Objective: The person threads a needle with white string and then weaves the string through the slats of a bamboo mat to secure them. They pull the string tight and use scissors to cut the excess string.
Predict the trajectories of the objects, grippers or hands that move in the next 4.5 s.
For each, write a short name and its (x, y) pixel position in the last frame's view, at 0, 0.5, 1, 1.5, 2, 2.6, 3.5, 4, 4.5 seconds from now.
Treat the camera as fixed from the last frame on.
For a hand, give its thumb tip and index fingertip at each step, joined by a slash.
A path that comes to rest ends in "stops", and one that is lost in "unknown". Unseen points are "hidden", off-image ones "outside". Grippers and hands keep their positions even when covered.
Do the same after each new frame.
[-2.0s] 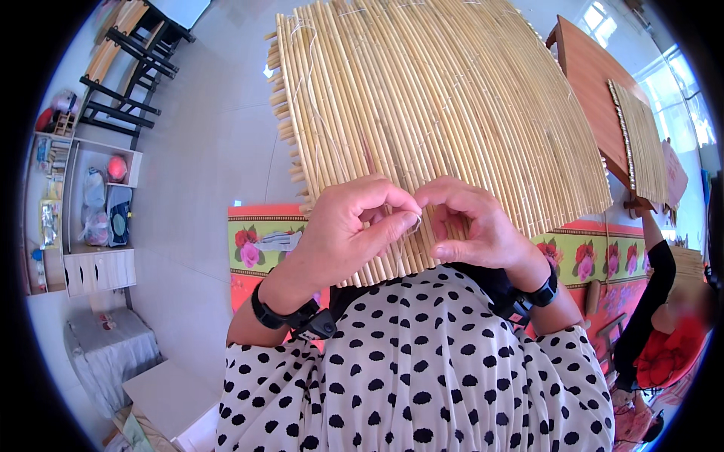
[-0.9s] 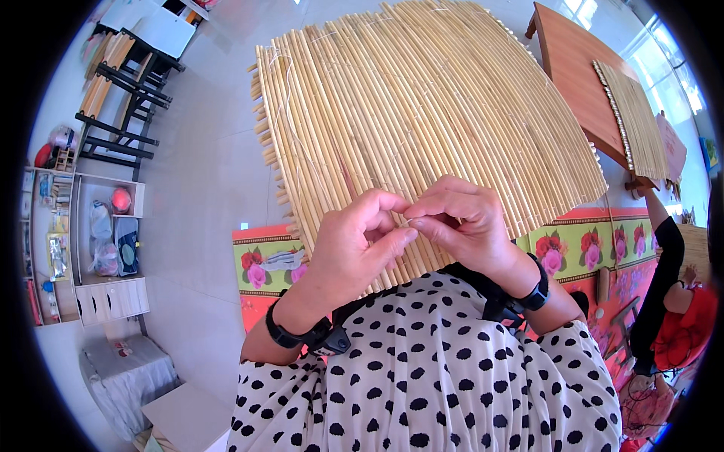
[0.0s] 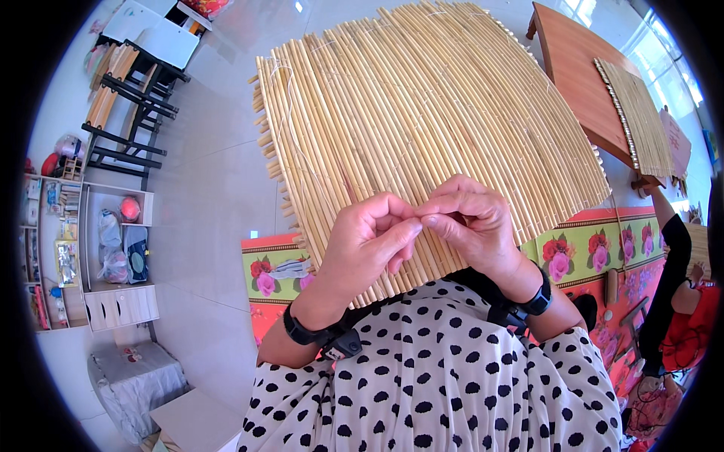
white string: (420, 219) (428, 211) (418, 218) (406, 223) (398, 237) (400, 240) (407, 243) (409, 240) (393, 244)
left hand: (415, 221)/(417, 227) (419, 234)/(432, 194) (416, 233)/(420, 202) (388, 228)/(390, 220) (396, 243)/(395, 224) (393, 243)/(392, 232) (396, 244)/(403, 234) (398, 245)/(399, 239) (383, 241)/(380, 236)
right hand: (423, 218)/(419, 207) (428, 209)/(427, 204) (423, 215)/(421, 213) (415, 222)/(414, 221) (410, 243)/(410, 240) (411, 246)/(411, 244) (412, 247)/(415, 241) (413, 246)/(416, 245) (405, 254)/(402, 244)

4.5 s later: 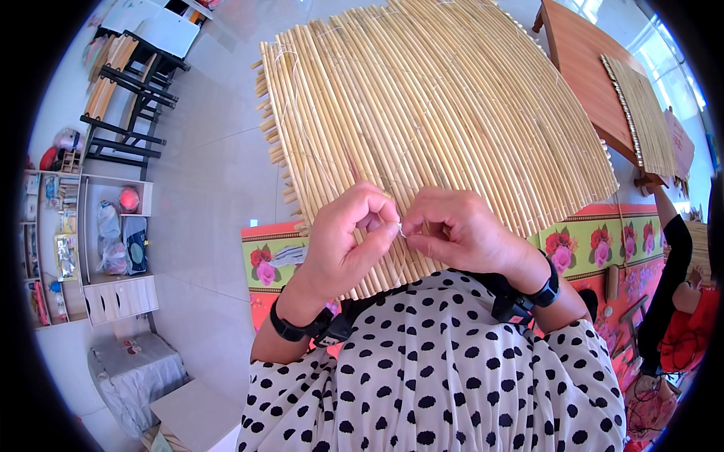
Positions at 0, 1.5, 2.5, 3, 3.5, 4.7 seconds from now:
white string: (402, 231) (419, 223) (415, 219) (417, 216) (405, 220) (365, 231)
left hand: (391, 228)/(388, 222) (408, 226)/(408, 220) (410, 224)/(414, 223) (413, 226)/(411, 226) (398, 230)/(395, 231) (352, 236)/(354, 239)
right hand: (413, 241)/(411, 232) (429, 219)/(427, 219) (421, 226)/(415, 208) (422, 217)/(425, 213) (418, 226)/(421, 214) (391, 240)/(402, 231)

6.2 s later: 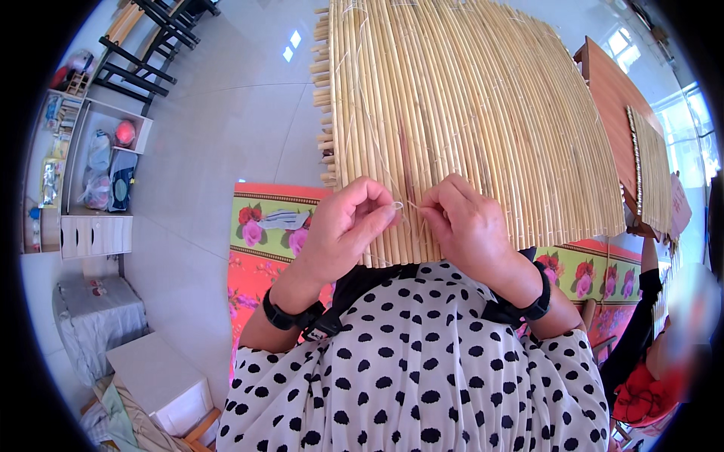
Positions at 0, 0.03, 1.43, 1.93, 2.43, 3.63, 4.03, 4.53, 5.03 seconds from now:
white string: (400, 206) (401, 206) (392, 210) (406, 222) (410, 222) (409, 221) (415, 229) (407, 238) (410, 239)
left hand: (389, 209)/(387, 210) (390, 209)/(388, 210) (384, 212)/(385, 214) (398, 225)/(393, 225) (403, 225)/(396, 228) (404, 227)/(394, 226) (403, 237)/(396, 233) (386, 257)/(385, 244) (383, 258)/(381, 248)
right hand: (424, 211)/(431, 208) (424, 211)/(431, 207) (413, 223)/(414, 216) (413, 224)/(414, 216) (414, 225)/(414, 216) (412, 230)/(411, 212) (425, 213)/(427, 209) (423, 213)/(430, 206) (436, 212)/(445, 207)

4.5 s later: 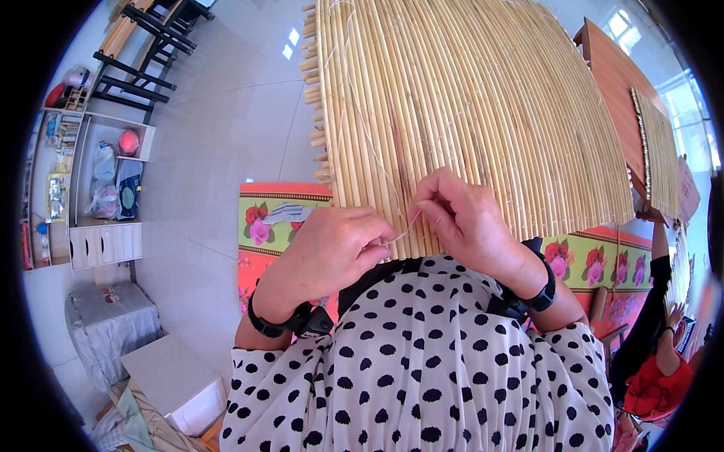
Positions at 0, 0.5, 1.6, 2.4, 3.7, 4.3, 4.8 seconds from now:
white string: (405, 232) (408, 233) (407, 236) (386, 239) (400, 245) (392, 234) (419, 233)
left hand: (385, 251)/(383, 239) (382, 253)/(379, 243) (364, 268)/(348, 254) (327, 251)/(324, 248) (353, 283)/(340, 282) (327, 229)/(328, 222) (343, 179)/(370, 153)
right hand: (421, 206)/(427, 198) (435, 204)/(443, 198) (458, 213)/(466, 208) (442, 230)/(445, 214) (431, 223)/(443, 221) (435, 220)/(445, 220) (443, 260)/(466, 256)

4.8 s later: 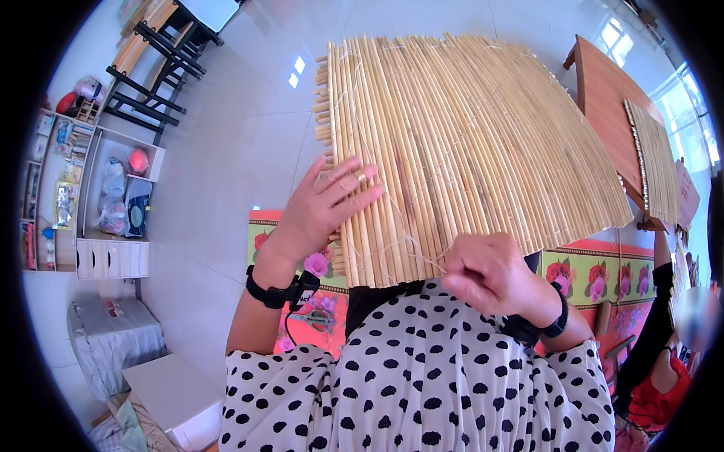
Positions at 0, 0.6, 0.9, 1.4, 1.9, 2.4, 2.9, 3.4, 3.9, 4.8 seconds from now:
bamboo slat mat: (458, 153) (467, 142) (469, 134) (510, 109) (464, 121) (433, 103) (440, 113) stops
white string: (419, 255) (459, 204) (459, 204) (459, 204) (459, 204) (459, 204) (466, 139) (443, 137) (445, 141) (460, 142)
left hand: (349, 208)/(374, 184) (389, 193)/(409, 177) (412, 181)/(436, 161) (475, 199)/(485, 152) (480, 203)/(471, 161) (483, 220)/(465, 179) (467, 152)/(459, 141) (438, 152)/(441, 161) (432, 170)/(433, 176) (408, 118)/(405, 140)
right hand: (441, 279)/(462, 275) (490, 242)/(457, 217) (508, 188)/(485, 157) (561, 121)/(529, 121) (497, 93)/(479, 106) (473, 124)/(466, 139) (498, 133)/(482, 145) (482, 173)/(475, 133) (540, 221)/(537, 211) (482, 126)/(491, 135)

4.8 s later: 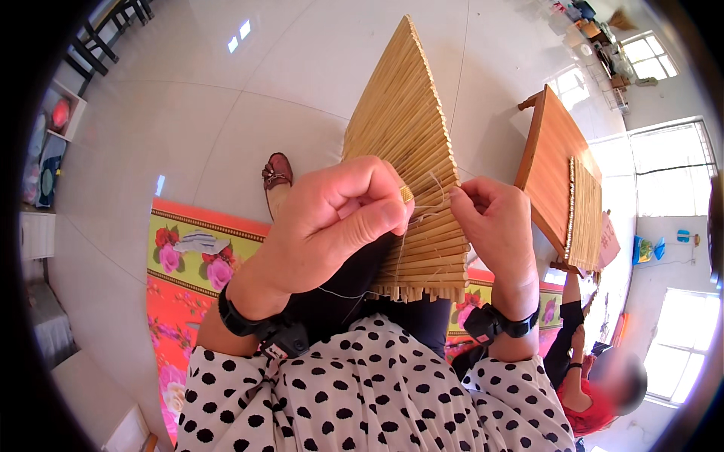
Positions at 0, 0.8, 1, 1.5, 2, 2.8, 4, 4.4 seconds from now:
white string: (429, 208) (383, 263) (383, 263) (383, 263) (383, 263) (383, 263) (406, 226) (434, 248)
green-handled scissors: (219, 336) (219, 336) (219, 333) (220, 327) (222, 322) (375, 209) (323, 221) (399, 234)
left hand: (406, 204)/(386, 222) (189, 239)/(187, 238) (224, 283)/(220, 283) (235, 330)/(229, 328) (214, 311)/(221, 314) (391, 247)/(373, 214) (371, 256)/(351, 226) (414, 297)/(399, 263)
right hand: (455, 190)/(458, 197) (495, 168)/(489, 174) (530, 170)/(522, 169) (514, 147)/(509, 138) (482, 179)/(486, 154) (475, 198)/(478, 179) (437, 207)/(433, 184) (428, 188)/(427, 175)

